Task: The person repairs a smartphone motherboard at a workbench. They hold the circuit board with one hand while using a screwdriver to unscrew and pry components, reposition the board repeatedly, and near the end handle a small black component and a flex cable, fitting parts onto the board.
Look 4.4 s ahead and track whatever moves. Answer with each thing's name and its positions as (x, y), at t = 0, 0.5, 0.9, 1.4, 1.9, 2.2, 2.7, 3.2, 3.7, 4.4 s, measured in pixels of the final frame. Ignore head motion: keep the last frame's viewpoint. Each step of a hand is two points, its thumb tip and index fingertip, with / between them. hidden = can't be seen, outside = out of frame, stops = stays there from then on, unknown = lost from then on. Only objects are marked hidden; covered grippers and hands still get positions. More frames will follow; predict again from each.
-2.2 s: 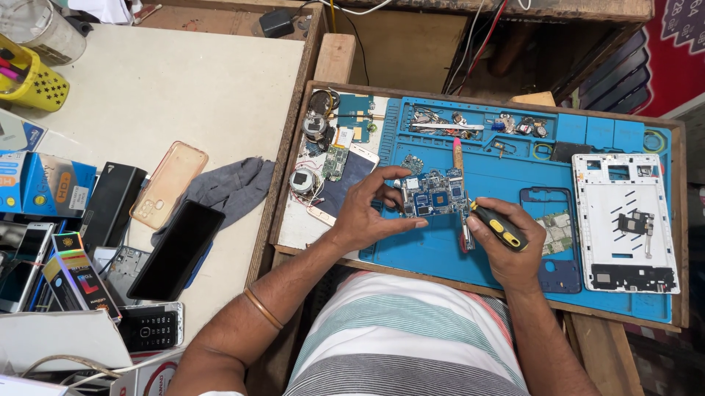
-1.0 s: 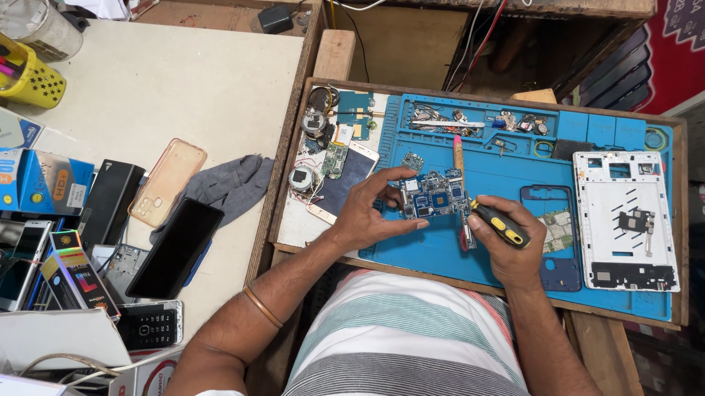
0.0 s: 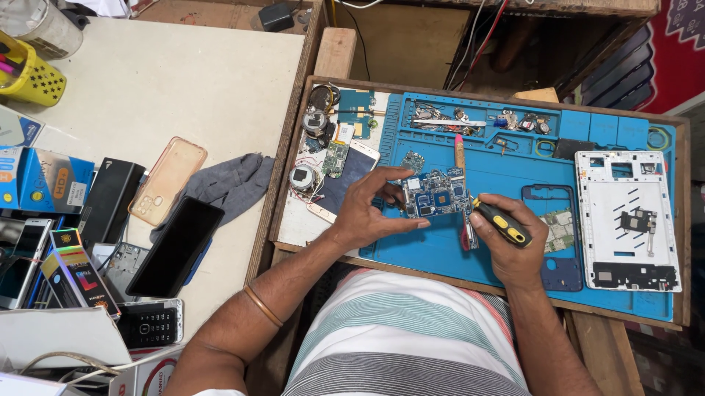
black and yellow screwdriver: (496, 220) (497, 218) (496, 219) (505, 209) (502, 221) (520, 208) (466, 239) (466, 245) (490, 219) (492, 217)
left hand: (422, 227)/(412, 175) (424, 232)/(414, 172) (424, 235)/(417, 179) (421, 225)/(412, 170) (420, 223)/(413, 169) (419, 223)/(411, 169) (424, 228)/(420, 173) (421, 228)/(418, 172) (426, 223)/(420, 166) (403, 190)/(415, 175)
right hand: (474, 220)/(483, 199) (476, 221)/(483, 199) (474, 221)/(481, 201) (490, 212)/(497, 196) (489, 222)/(492, 205) (508, 207)/(510, 192) (453, 244)/(456, 222) (454, 251)/(451, 233) (466, 218)/(471, 196) (467, 219)/(473, 196)

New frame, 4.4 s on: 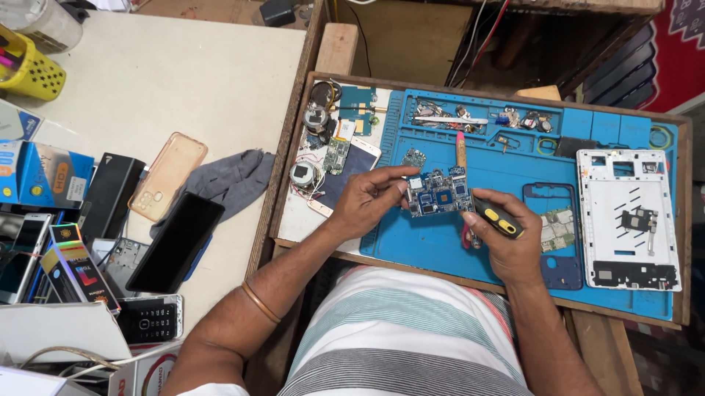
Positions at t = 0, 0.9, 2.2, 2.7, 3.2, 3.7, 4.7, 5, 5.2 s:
black and yellow screwdriver: (492, 216) (491, 214) (491, 214) (491, 214) (491, 215) (488, 215) (469, 227) stops
left hand: (403, 187)/(416, 172) (402, 185)/(415, 172) (401, 184)/(415, 169) (401, 184)/(414, 170) (401, 185)/(413, 172) (402, 185)/(412, 160) (427, 223)/(424, 168) stops
right hand: (467, 218)/(474, 194) (466, 217)/(471, 194) (465, 218)/(471, 194) (466, 217)/(471, 194) (465, 218)/(471, 195) (463, 221)/(466, 197) (453, 231)/(457, 210) stops

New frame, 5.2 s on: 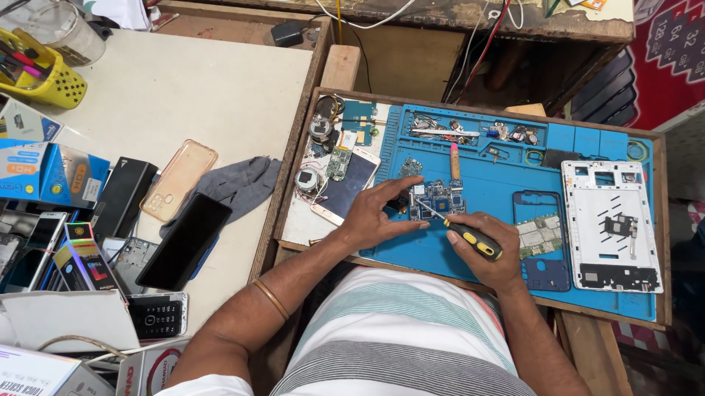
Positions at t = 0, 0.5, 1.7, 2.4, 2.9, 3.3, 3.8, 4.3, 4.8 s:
black and yellow screwdriver: (465, 233) (465, 234) (494, 221) (483, 216) stops
right hand: (450, 236)/(452, 217) (451, 235)/(452, 216) (481, 217)/(485, 204) (464, 215)/(472, 198) (461, 219)/(468, 200) stops

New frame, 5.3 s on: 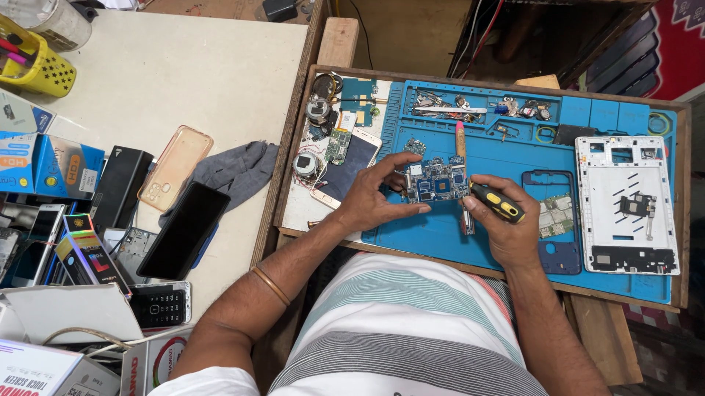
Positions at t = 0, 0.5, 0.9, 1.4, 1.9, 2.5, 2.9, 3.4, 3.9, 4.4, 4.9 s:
black and yellow screwdriver: (490, 199) (491, 199) (490, 199) (490, 200) (490, 200) (490, 200) (491, 200) (490, 201) (490, 200) (490, 200) (485, 216)
right hand: (469, 202)/(473, 180) (468, 202)/(475, 181) (469, 202)/(474, 180) (468, 202)/(475, 181) (468, 202)/(473, 181) (466, 203)/(472, 181) (466, 204)/(472, 180) (467, 204)/(472, 181) (467, 203)/(473, 182) (466, 204)/(472, 182) (467, 214)/(475, 196)

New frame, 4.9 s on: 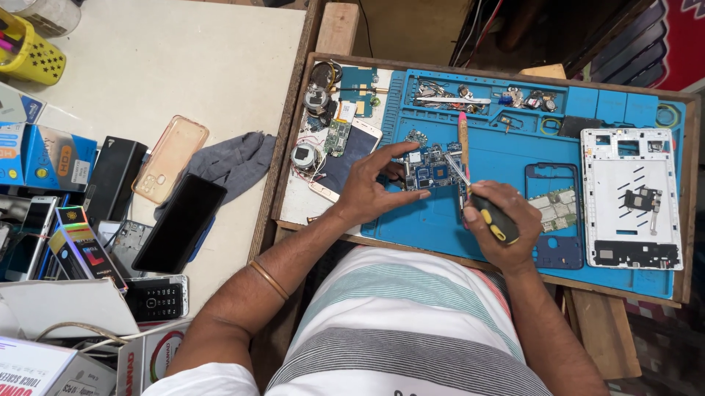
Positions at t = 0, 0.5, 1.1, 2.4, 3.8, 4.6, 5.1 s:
black and yellow screwdriver: (486, 209) (465, 212) (462, 213) (468, 210) (486, 199) stops
left hand: (424, 199)/(417, 145) (426, 203)/(422, 147) (424, 202)/(421, 147) (423, 198)/(419, 144) (406, 165)/(420, 151) stops
right hand: (468, 207)/(476, 189) (447, 216)/(455, 194) (448, 217)/(450, 196) (455, 216)/(458, 194) (458, 200)/(462, 183) stops

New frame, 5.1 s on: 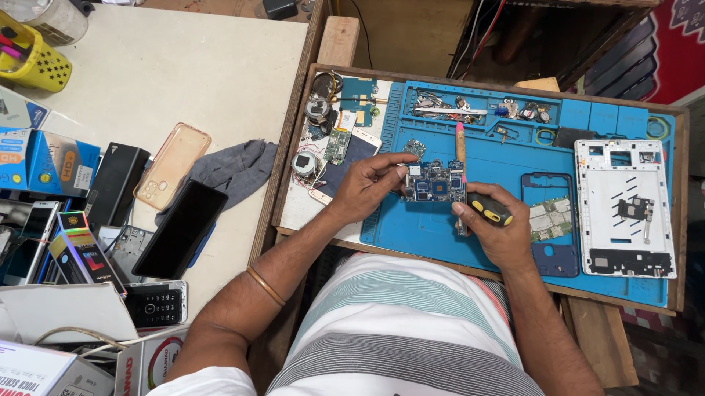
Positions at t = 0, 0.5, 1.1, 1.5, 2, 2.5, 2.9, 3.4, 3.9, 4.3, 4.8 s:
blue circuit board: (436, 184) (436, 183) (437, 185) (436, 184) (436, 184) (433, 177) (430, 174) (433, 176) (434, 178) (427, 166) (424, 162)
black and yellow screwdriver: (486, 206) (486, 205) (486, 205) (486, 206) (489, 205) (489, 200) (492, 209) (467, 217) (450, 218) (476, 202) (488, 175)
left hand: (405, 169)/(419, 158) (404, 170)/(418, 158) (405, 170)/(416, 160) (405, 172)/(416, 161) (406, 173)/(418, 158) (419, 208)/(413, 152) (418, 206)/(411, 150) (419, 207)/(413, 150) (419, 208)/(414, 151) (417, 199)/(408, 146) (416, 194)/(400, 144)
right hand: (455, 208)/(460, 191) (457, 209)/(461, 189) (457, 208)/(461, 191) (456, 208)/(461, 191) (457, 208)/(463, 189) (468, 200)/(481, 180) (481, 210)/(485, 191) (453, 220)/(461, 198) (437, 219)/(440, 198) (460, 206)/(463, 184) (470, 174)/(482, 154)

